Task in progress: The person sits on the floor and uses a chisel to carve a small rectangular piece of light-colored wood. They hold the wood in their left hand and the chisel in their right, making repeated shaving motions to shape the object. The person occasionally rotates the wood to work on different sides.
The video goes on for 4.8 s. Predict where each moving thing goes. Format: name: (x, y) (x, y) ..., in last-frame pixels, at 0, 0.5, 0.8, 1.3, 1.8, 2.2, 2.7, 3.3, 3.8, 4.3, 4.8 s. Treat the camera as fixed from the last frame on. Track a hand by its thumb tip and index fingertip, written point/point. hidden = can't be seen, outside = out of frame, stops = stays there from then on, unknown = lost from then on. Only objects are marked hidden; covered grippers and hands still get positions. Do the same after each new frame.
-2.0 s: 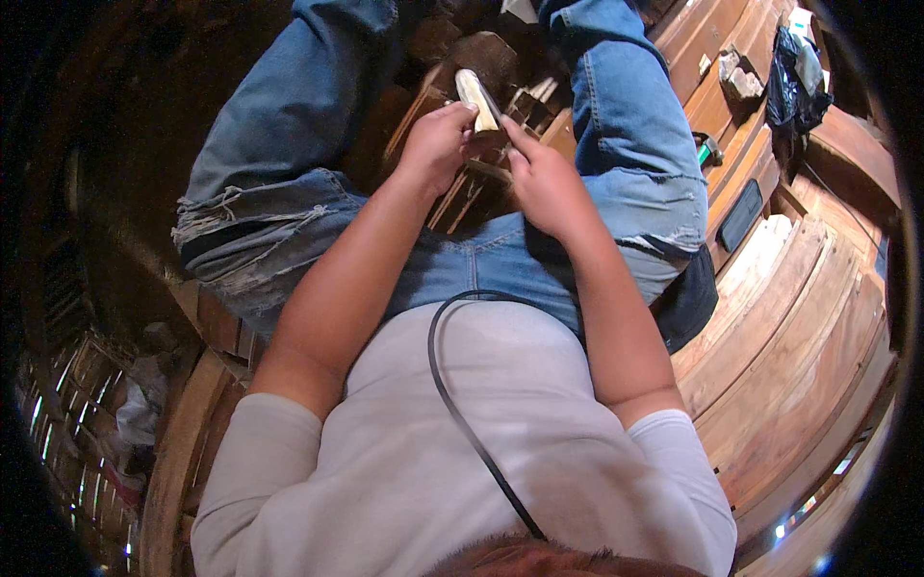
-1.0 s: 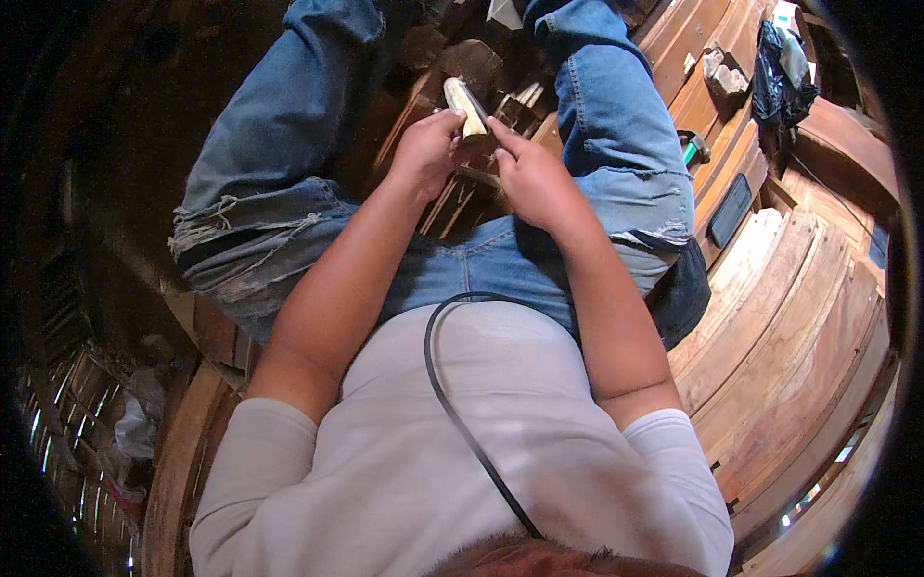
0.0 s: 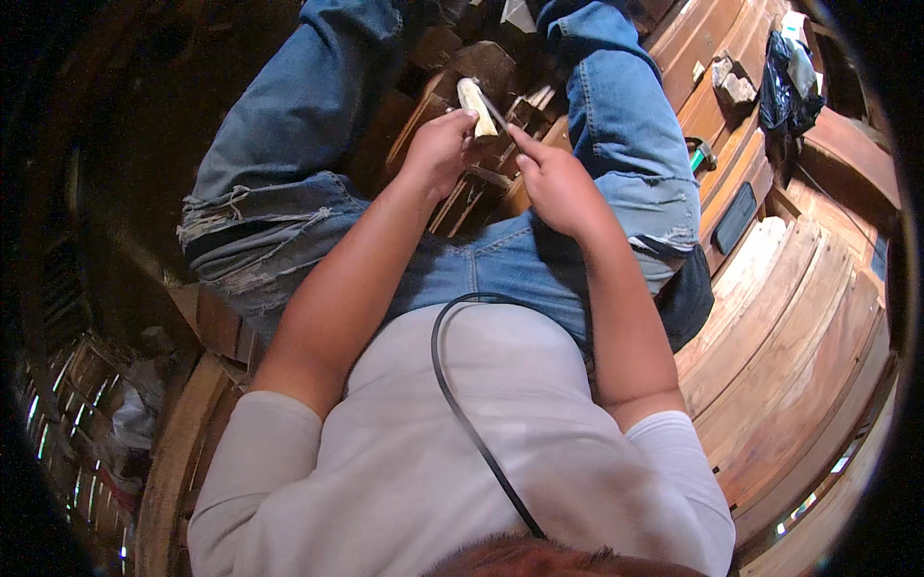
blue-handled chisel: (502, 124) (502, 125) (504, 124) (500, 124) (499, 122) (491, 115) (491, 108) (507, 134) (493, 118) (504, 130) (493, 109)
right hand: (520, 157)/(509, 129) (519, 157)/(508, 129) (521, 159)/(510, 130) (517, 155)/(508, 126) (514, 150)/(507, 123) (512, 148)/(504, 121) (506, 141)/(499, 114) (524, 173)/(515, 139) (507, 150)/(501, 123) (523, 167)/(513, 137) (507, 133)/(502, 107)

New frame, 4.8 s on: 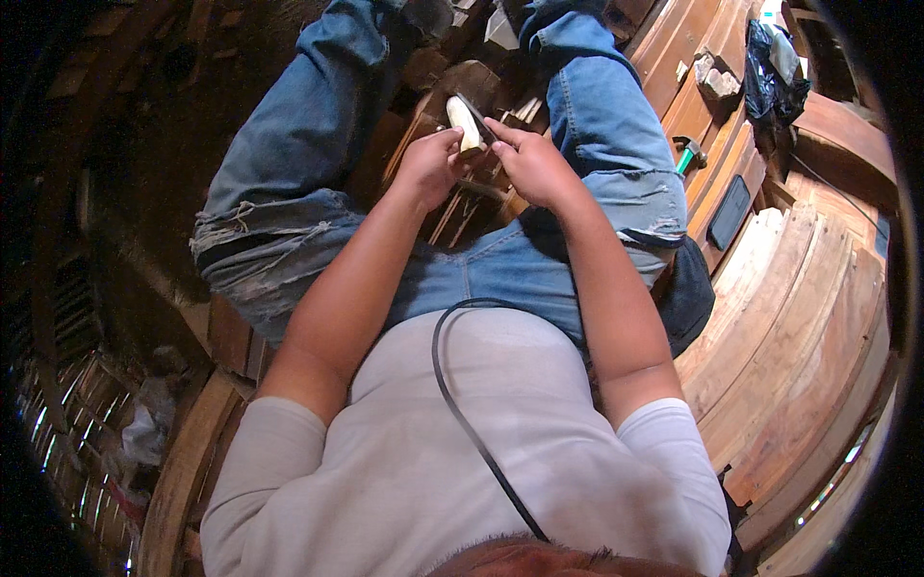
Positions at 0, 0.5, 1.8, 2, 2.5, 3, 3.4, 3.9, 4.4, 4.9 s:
small light-colored wood piece: (463, 124) (460, 130) (453, 128) (456, 117) (470, 119) (483, 126) (487, 140) (455, 127) (462, 133) (466, 129)
blue-handled chisel: (482, 124) (519, 105) (698, 106) (615, 103) (494, 118) (525, 97) (542, 88) (507, 126) (510, 175) (513, 169)
left hand: (457, 127)/(471, 129) (451, 134)/(469, 136) (442, 135)/(450, 127) (447, 126)/(460, 114) (461, 133)/(472, 112) (470, 142)/(474, 117) (475, 150)/(474, 132) (453, 133)/(461, 130) (457, 137)/(464, 134) (462, 133)/(468, 135)
right hand: (497, 147)/(491, 122) (525, 134)/(533, 108) (692, 127)/(697, 118) (613, 134)/(604, 125) (486, 155)/(515, 133) (525, 134)/(541, 114) (523, 128)/(537, 117) (510, 150)/(509, 151) (533, 209)/(519, 178) (536, 205)/(522, 177)

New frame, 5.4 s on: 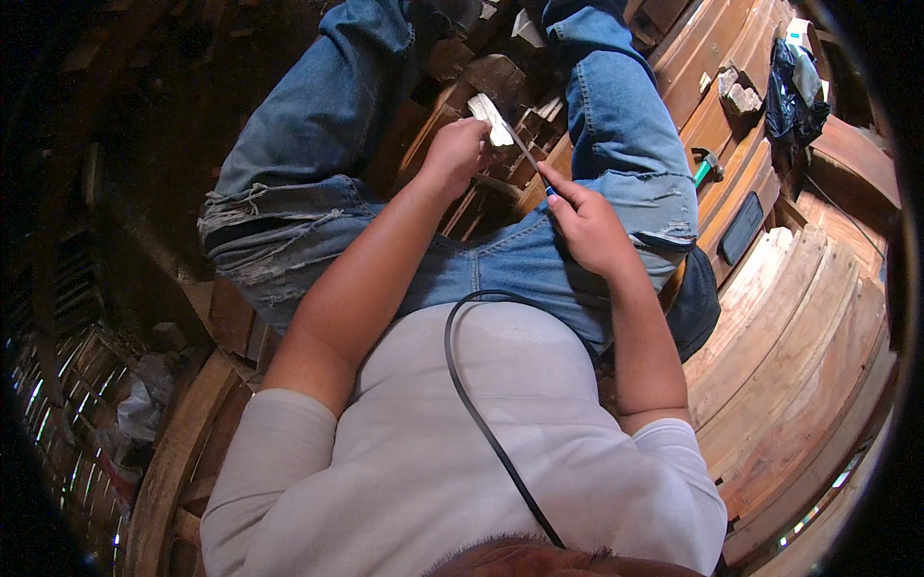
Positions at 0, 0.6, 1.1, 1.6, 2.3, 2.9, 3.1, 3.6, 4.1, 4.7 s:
blue-handled chisel: (531, 162) (525, 150) (525, 128) (530, 158) (518, 143) (510, 136) (511, 134) (508, 129) (522, 136) (519, 120)
left hand: (487, 125)/(495, 125) (488, 121)/(499, 121) (489, 122)/(500, 123) (489, 124)/(498, 124) (488, 121)/(498, 123) (488, 120)/(497, 120) (490, 117)/(498, 119) (493, 118)/(500, 122) (496, 105)/(506, 109) (493, 103)/(506, 109)
right hand: (555, 200)/(543, 169) (543, 186)/(533, 155) (542, 153)/(530, 130) (553, 196)/(542, 165) (535, 179)/(526, 151) (520, 163)/(516, 139) (523, 163)/(520, 142) (521, 156)/(518, 136) (542, 157)/(542, 136) (531, 112)/(537, 100)

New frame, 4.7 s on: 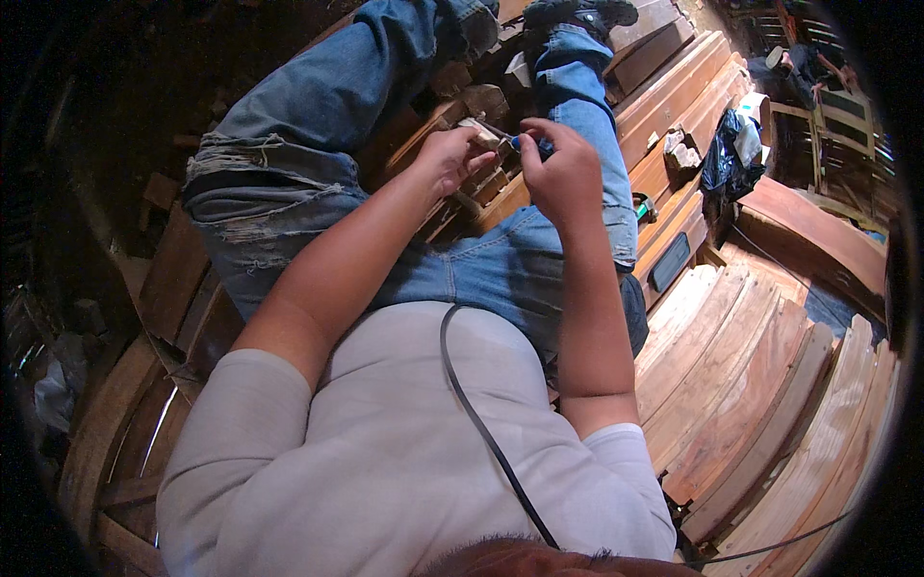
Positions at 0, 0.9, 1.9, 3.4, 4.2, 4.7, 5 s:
small light-colored wood piece: (481, 136) (477, 136) (469, 138) (471, 141) (457, 137) (470, 141) (469, 141)
blue-handled chisel: (514, 141) (509, 136) (507, 186) (492, 159) (519, 168) (509, 189) (504, 178)
left hand: (477, 126)/(486, 134) (481, 137)/(484, 141) (467, 140)/(471, 142) (474, 142)/(481, 146) (450, 137)/(460, 141) (473, 144)/(476, 144) (469, 146)/(475, 150)
right hand: (528, 137)/(532, 128) (539, 139)/(537, 124) (525, 221)/(522, 193) (502, 185)/(497, 165) (527, 198)/(526, 172) (520, 221)/(515, 195) (518, 214)/(510, 189)

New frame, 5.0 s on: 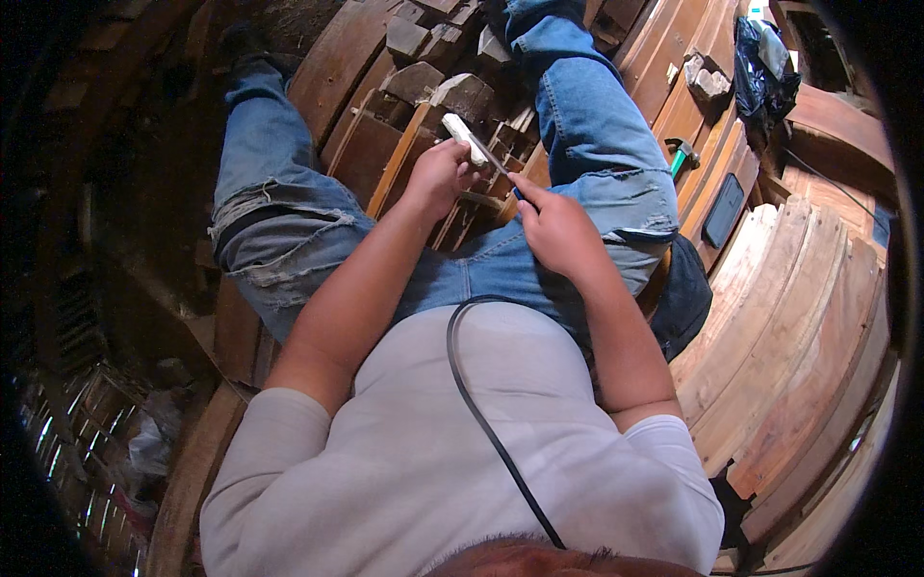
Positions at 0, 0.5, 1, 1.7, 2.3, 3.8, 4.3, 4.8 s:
blue-handled chisel: (502, 170) (507, 168) (496, 160) (485, 153) (510, 176) (520, 181) (519, 181) (490, 153)
right hand: (526, 205)/(514, 179) (528, 198)/(517, 172) (514, 183)/(506, 160) (498, 166)/(491, 148) (532, 209)/(522, 184) (543, 219)/(536, 193) (541, 214)/(532, 188) (511, 176)/(504, 157)

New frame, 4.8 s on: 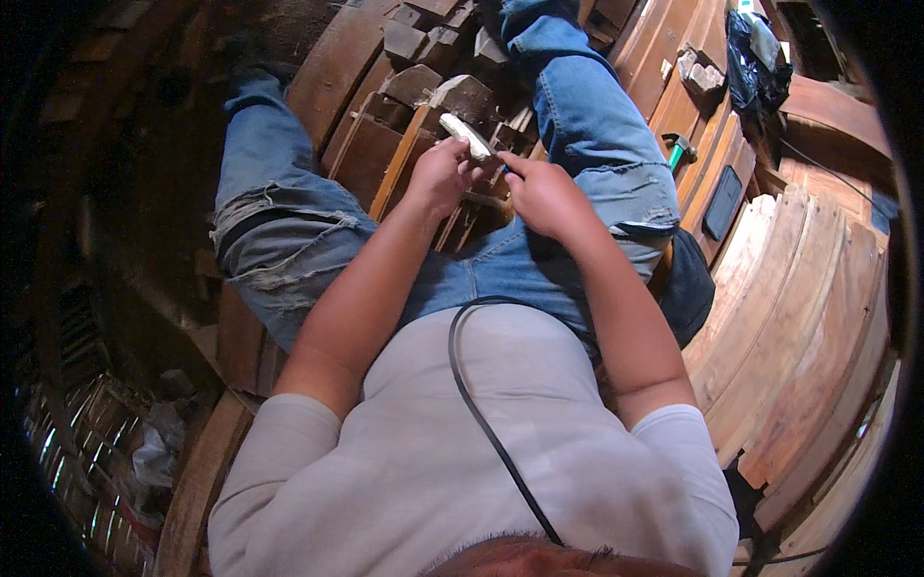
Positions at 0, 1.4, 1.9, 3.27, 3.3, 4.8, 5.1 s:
blue-handled chisel: (492, 153) (531, 183) (530, 183) (513, 170) (516, 167) (520, 185) (521, 187)
right hand: (513, 176)/(506, 158) (553, 225)/(546, 194) (554, 225)/(545, 196) (537, 201)/(528, 178) (537, 198)/(528, 176) (544, 220)/(536, 196) (542, 221)/(535, 197)

